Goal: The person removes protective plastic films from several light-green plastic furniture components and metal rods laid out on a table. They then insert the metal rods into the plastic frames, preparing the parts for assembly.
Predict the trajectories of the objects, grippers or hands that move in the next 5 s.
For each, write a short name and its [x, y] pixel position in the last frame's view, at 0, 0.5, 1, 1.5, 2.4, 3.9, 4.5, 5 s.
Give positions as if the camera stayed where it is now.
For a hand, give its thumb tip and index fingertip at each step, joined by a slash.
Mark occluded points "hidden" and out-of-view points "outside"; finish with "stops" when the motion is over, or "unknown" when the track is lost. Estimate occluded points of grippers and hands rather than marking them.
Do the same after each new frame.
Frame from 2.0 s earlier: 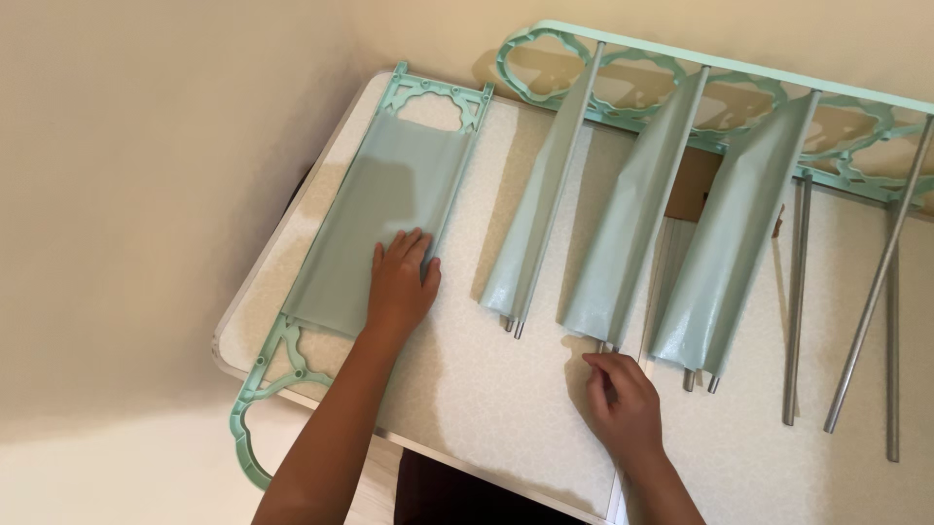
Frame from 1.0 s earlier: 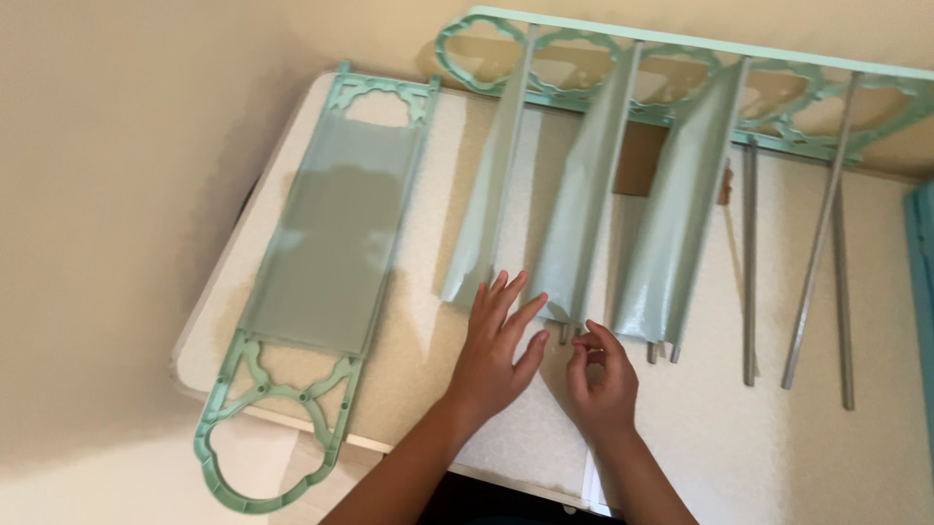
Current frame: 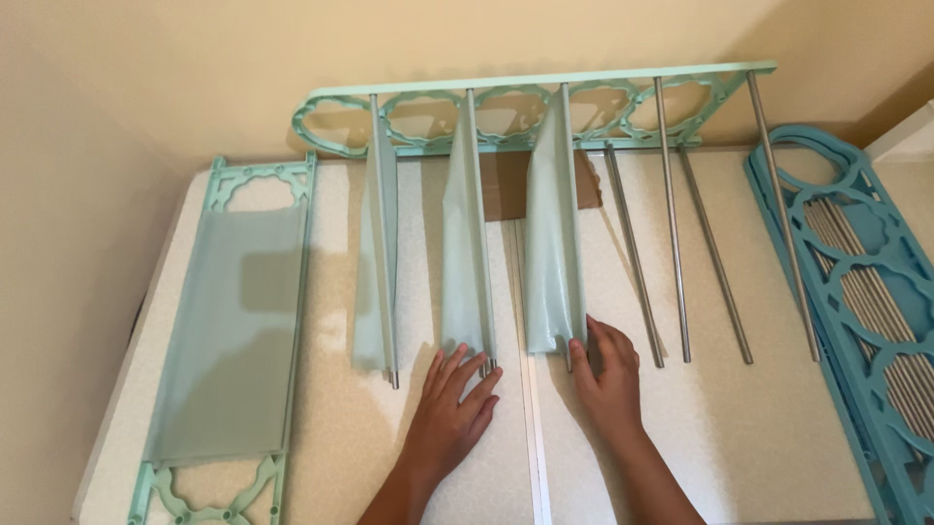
light-green plastic shelf sleeve: [553, 233] [558, 233] [559, 234] [563, 233] [556, 237] [556, 241] [561, 301] [563, 335]
right hand: [574, 342]/[586, 320] [583, 340]/[586, 327] [594, 330]/[590, 324] [585, 304]/[593, 293] [552, 318]/[577, 319] [567, 325]/[558, 336] [580, 393]/[572, 399] [575, 442]/[589, 429]

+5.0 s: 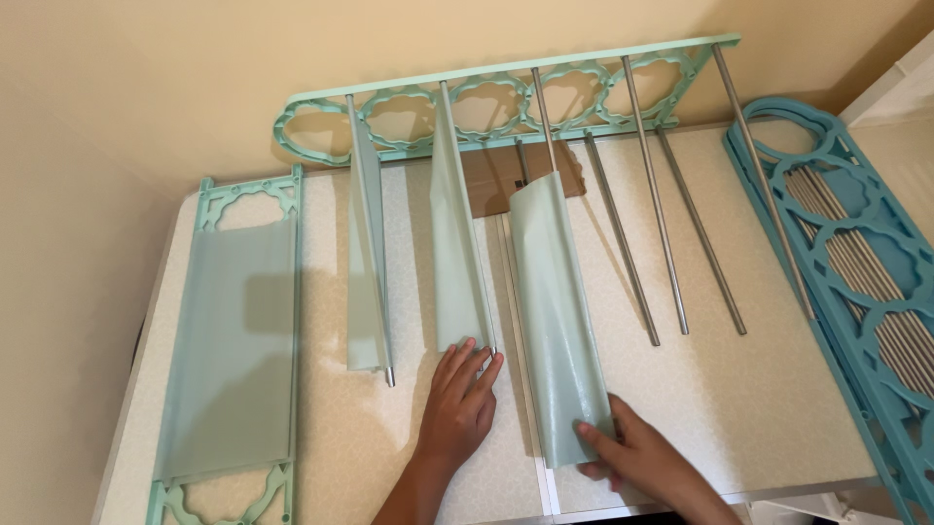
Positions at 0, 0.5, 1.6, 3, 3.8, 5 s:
light-green plastic shelf sleeve: [559, 318] [560, 319] [556, 322] [549, 328] [551, 358] [559, 379]
right hand: [577, 421]/[591, 409] [621, 314]/[601, 315] [578, 279]/[571, 280] [551, 316]/[573, 313] [556, 345]/[577, 349] [564, 366]/[583, 377]

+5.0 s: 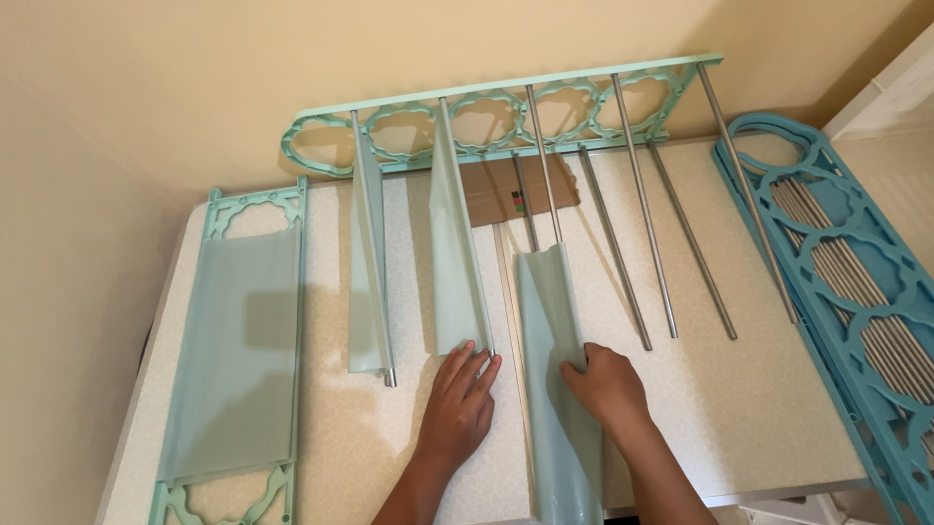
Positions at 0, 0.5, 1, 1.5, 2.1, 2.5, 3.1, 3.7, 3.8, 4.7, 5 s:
light-green plastic shelf sleeve: [558, 382] [554, 384] [564, 405] [575, 406] [561, 403] [562, 404] [563, 417] [564, 423] [563, 423] [565, 411] [568, 413]
right hand: [563, 369]/[581, 380] [557, 369]/[580, 379] [569, 396]/[585, 400] [582, 404]/[592, 381] [577, 298]/[569, 323] [545, 330]/[571, 325] [553, 345]/[577, 355] [551, 354]/[574, 356] [552, 355]/[574, 356] [581, 301]/[569, 317] [571, 312]/[566, 325]

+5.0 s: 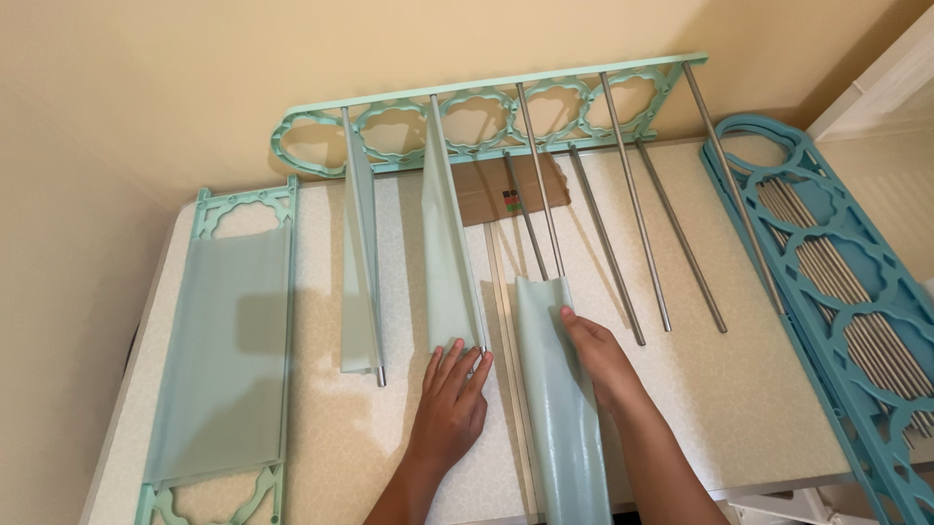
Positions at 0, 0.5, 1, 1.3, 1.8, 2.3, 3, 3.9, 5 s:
light-green plastic shelf sleeve: [562, 411] [566, 425] [568, 447] [557, 449] [560, 393] [552, 373] [530, 373] [524, 360] [460, 342]
left hand: [476, 389]/[489, 353] [476, 390]/[488, 353] [478, 391]/[488, 353] [475, 393]/[488, 355] [477, 388]/[486, 359] [488, 389]/[493, 367] [488, 418]/[471, 390] [456, 388]/[456, 373] [392, 375]/[394, 362]
right hand: [564, 310]/[559, 324] [563, 345]/[549, 356] [582, 405]/[577, 433] [574, 415]/[578, 444] [596, 313]/[580, 308] [598, 296]/[578, 281] [591, 297]/[582, 280] [590, 334]/[593, 308] [518, 345]/[515, 333]

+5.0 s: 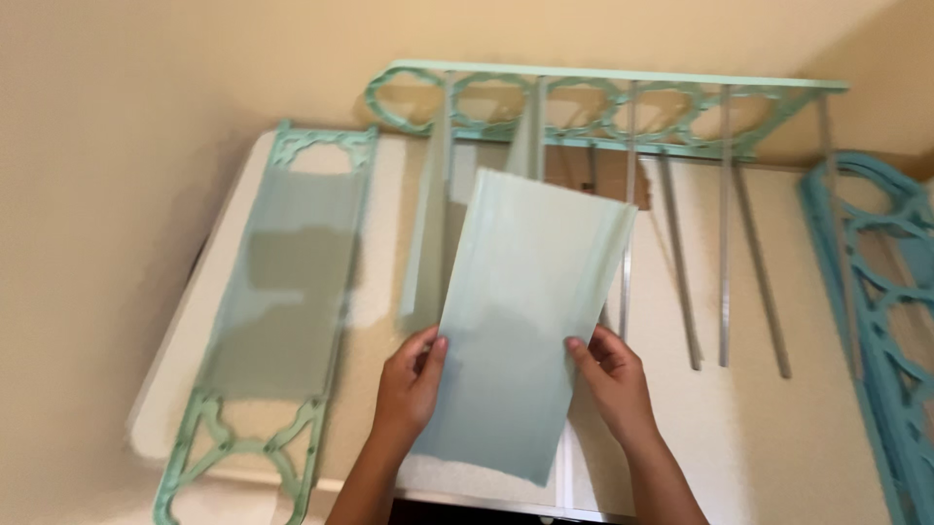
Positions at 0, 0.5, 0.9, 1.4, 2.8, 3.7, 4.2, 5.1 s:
light-green plastic shelf sleeve: [518, 327] [309, 273] [271, 283] stops
light-green plastic shelf sleeve: [525, 152] [525, 152] [525, 152] [525, 152] [525, 152] [525, 152] [503, 227] [541, 230]
light-green rack frame with metal rods: [591, 114] [591, 114] [591, 114] [591, 114] [591, 114] [585, 119] [579, 121] [611, 125]
left hand: [444, 342]/[445, 330] [251, 300]/[243, 280] [209, 276]/[208, 255] [290, 274]/[263, 252] [427, 320]/[401, 282] [436, 321]/[422, 288] [434, 318]/[418, 288] [468, 320]/[451, 290]
right hand: [571, 342]/[568, 330] [525, 350]/[523, 334] [520, 354]/[518, 337] [517, 355]/[515, 338] [571, 350]/[578, 328] [741, 340]/[751, 325] [719, 335]/[702, 321] [781, 335]/[762, 318]

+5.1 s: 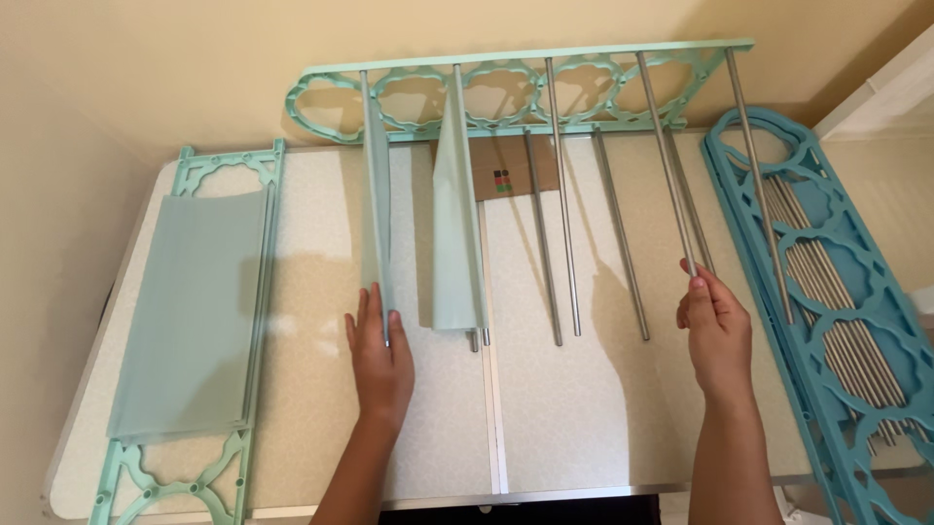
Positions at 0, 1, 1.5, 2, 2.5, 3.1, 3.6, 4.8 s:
light-green plastic shelf sleeve: [457, 211] [462, 206] [466, 210] [464, 210] [472, 211] [462, 204] [458, 223] [464, 313]
left hand: [395, 314]/[375, 286] [413, 336]/[379, 297] [416, 341]/[405, 306] [408, 349]/[407, 309] [407, 351]/[400, 308] [406, 342]/[402, 310] stops
right hand: [695, 279]/[680, 266] [499, 322]/[513, 290] [471, 311]/[495, 299] [465, 308]/[491, 298] [476, 309]/[490, 302] [489, 279]/[491, 275] [486, 307]/[486, 304] [485, 404]/[501, 393]

